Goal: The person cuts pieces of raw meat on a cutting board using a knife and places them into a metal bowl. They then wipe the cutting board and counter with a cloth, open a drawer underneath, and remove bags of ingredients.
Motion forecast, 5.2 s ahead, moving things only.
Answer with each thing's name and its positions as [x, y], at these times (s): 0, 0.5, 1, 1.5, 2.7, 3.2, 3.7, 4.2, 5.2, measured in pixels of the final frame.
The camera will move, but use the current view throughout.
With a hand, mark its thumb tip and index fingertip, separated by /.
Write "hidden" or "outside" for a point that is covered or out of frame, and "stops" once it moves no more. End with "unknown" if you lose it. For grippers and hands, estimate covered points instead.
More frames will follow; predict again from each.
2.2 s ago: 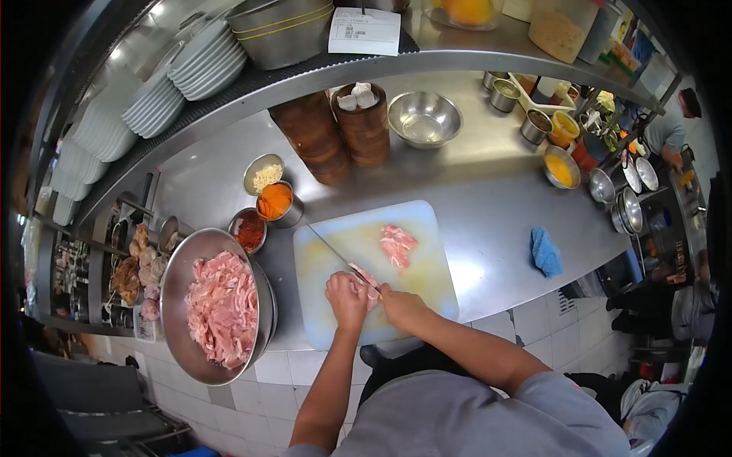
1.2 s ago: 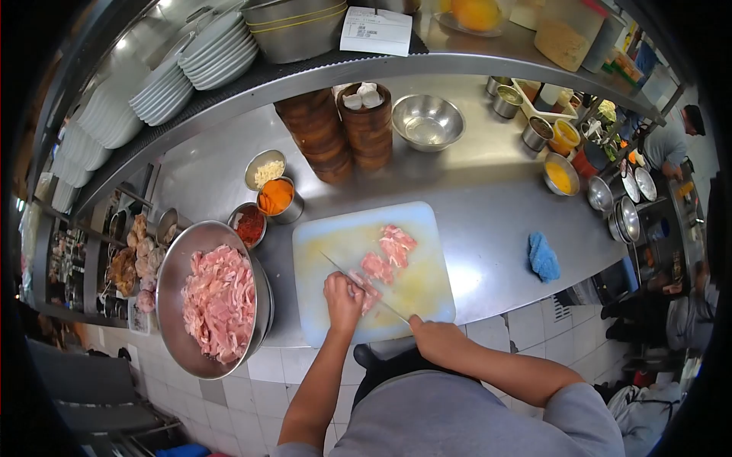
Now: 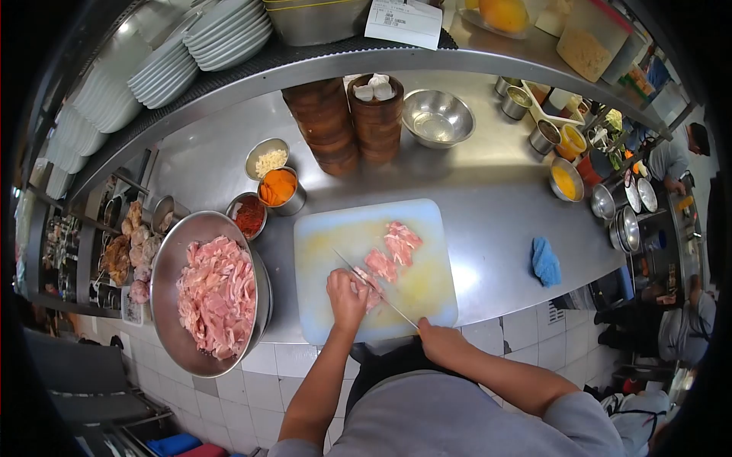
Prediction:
yellow-handled knife: [384, 300] [391, 298] [392, 293] [380, 301] [389, 306] [369, 288] [385, 278] [407, 316] [372, 305]
right hand: [427, 334]/[427, 330] [426, 326]/[428, 317] [423, 326]/[430, 314] [426, 335]/[427, 328] [433, 342]/[434, 333] [406, 317]/[407, 310] [415, 317]/[422, 303] [446, 352]/[451, 344] [414, 341]/[417, 327]

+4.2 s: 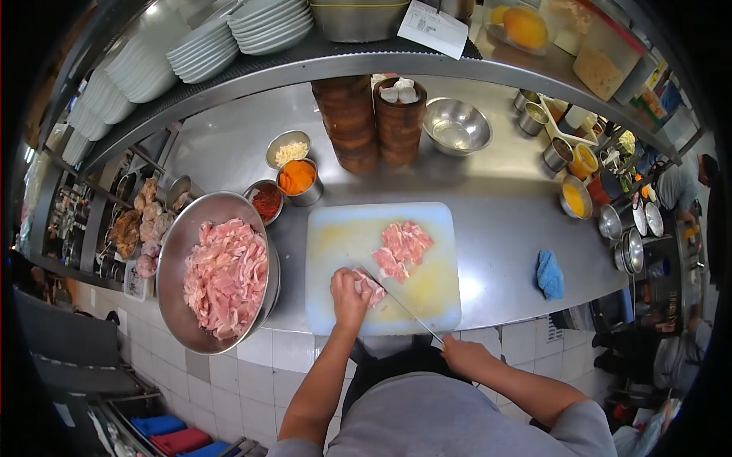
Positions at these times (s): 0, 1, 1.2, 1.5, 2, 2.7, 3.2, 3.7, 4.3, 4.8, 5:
yellow-handled knife: [412, 314] [379, 298] [385, 302] [363, 280] [382, 296] [372, 283] [418, 282] [387, 306] [357, 276] [377, 293] [354, 274]
right hand: [446, 353]/[452, 346] [417, 337]/[421, 324] [433, 341]/[433, 334] [398, 311]/[397, 305] [423, 326]/[422, 319] [404, 311]/[406, 303] [447, 317]/[454, 306] [422, 339]/[427, 327] [386, 302]/[385, 295] [410, 327]/[413, 322] [376, 296]/[380, 291]

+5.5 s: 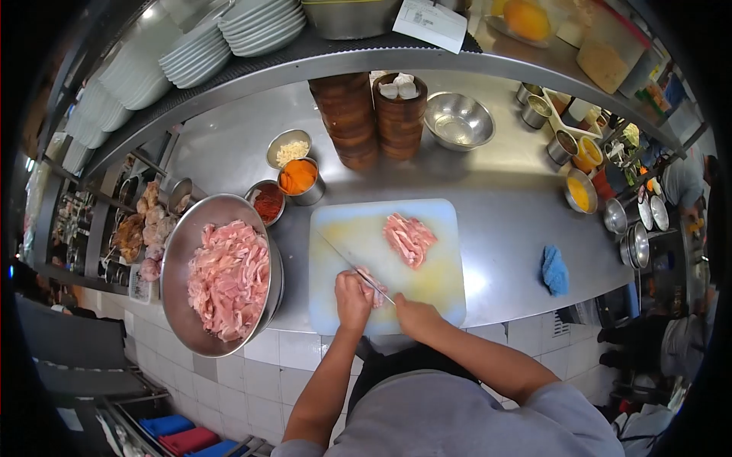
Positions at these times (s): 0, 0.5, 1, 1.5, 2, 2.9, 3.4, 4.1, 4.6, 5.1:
yellow-handled knife: [369, 283] [416, 286] [392, 303] [388, 304] [361, 277] [394, 307] [393, 304] [404, 296] [415, 291] [403, 294]
left hand: [366, 284]/[360, 279] [358, 283]/[353, 280] [358, 288]/[353, 283] [362, 287]/[356, 282] [364, 285]/[357, 280] [361, 285]/[355, 283] [355, 285]/[349, 281] [355, 296]/[349, 288] [382, 278]/[380, 263] [375, 278]/[372, 267]
right hand: [400, 309]/[403, 302] [447, 321]/[454, 309] [427, 341]/[431, 327] [434, 344]/[435, 338] [391, 307]/[391, 299] [434, 343]/[436, 340] [430, 336]/[433, 328] [434, 334]/[439, 319] [442, 332]/[447, 315] [434, 336]/[438, 319]

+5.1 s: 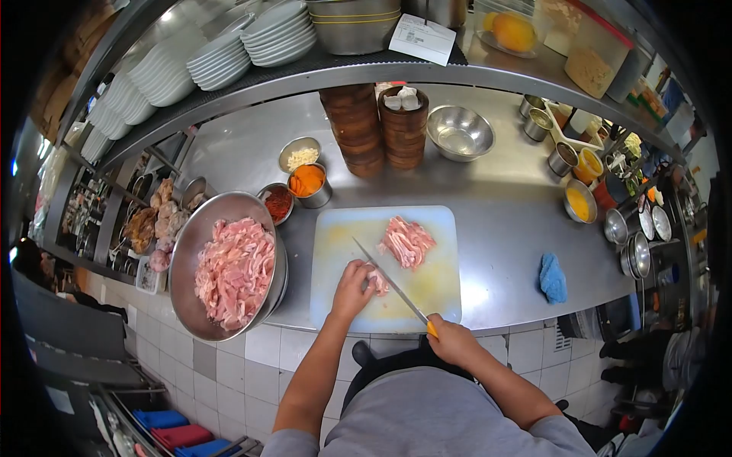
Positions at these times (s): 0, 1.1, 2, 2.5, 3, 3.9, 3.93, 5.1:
yellow-handled knife: [400, 292] [411, 282] [372, 264] [385, 283] [400, 269] [382, 268] [381, 267] [380, 277]
right hand: [428, 334]/[433, 319] [434, 320]/[440, 312] [391, 298]/[396, 290] [409, 318]/[413, 313] [416, 310]/[423, 302] [399, 307]/[407, 296] [399, 308]/[407, 297] [404, 319]/[408, 307]

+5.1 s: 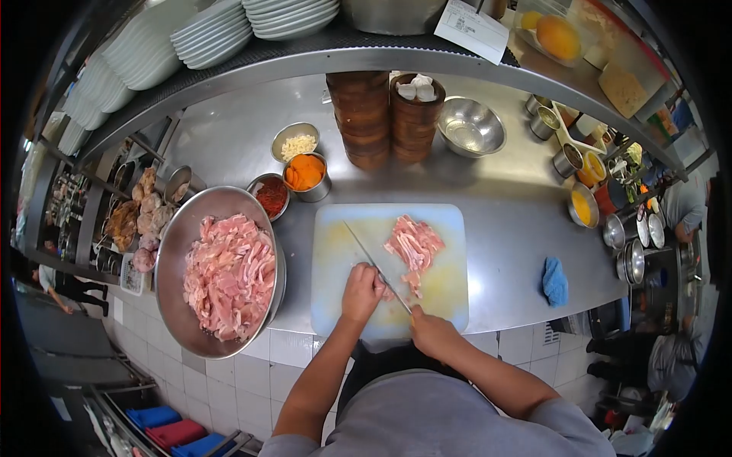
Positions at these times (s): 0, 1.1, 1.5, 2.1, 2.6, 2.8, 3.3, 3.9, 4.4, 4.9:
yellow-handled knife: [387, 281] [421, 263] [427, 267] [419, 292] [427, 301] [416, 296] [415, 298] [404, 285] [380, 265] [374, 261]
left hand: [379, 280]/[376, 271] [383, 272]/[381, 267] [393, 263]/[383, 270] [381, 277]/[378, 269] stops
right hand: [413, 326]/[417, 312] [437, 312]/[446, 297] [437, 316]/[447, 303] [443, 334]/[450, 322] [452, 346]/[459, 333] [444, 341]/[451, 329] [444, 342]/[451, 330] [432, 326]/[439, 313] [404, 300]/[407, 286] [399, 295]/[403, 284]

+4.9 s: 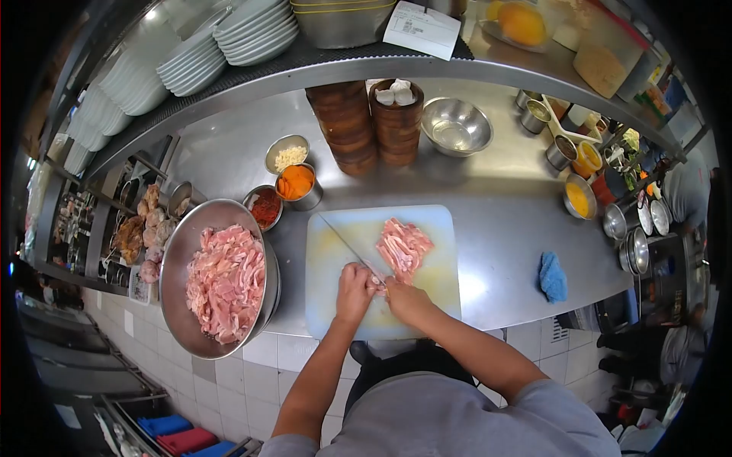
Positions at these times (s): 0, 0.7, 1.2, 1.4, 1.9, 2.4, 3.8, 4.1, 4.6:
yellow-handled knife: [364, 264] [389, 292] [374, 278] [363, 269] [358, 266] [392, 278] [373, 283] [375, 285] [374, 278]
left hand: [373, 280]/[368, 272] [368, 279]/[363, 271] [367, 279]/[363, 270] [366, 280]/[363, 271] [365, 279]/[360, 273] stops
right hand: [389, 297]/[393, 286] [422, 330]/[428, 318] [408, 311]/[411, 300] [392, 305]/[397, 290] [384, 297]/[390, 285] [422, 317]/[427, 302] [404, 315]/[409, 302] [407, 320]/[413, 306] [402, 311]/[409, 295]

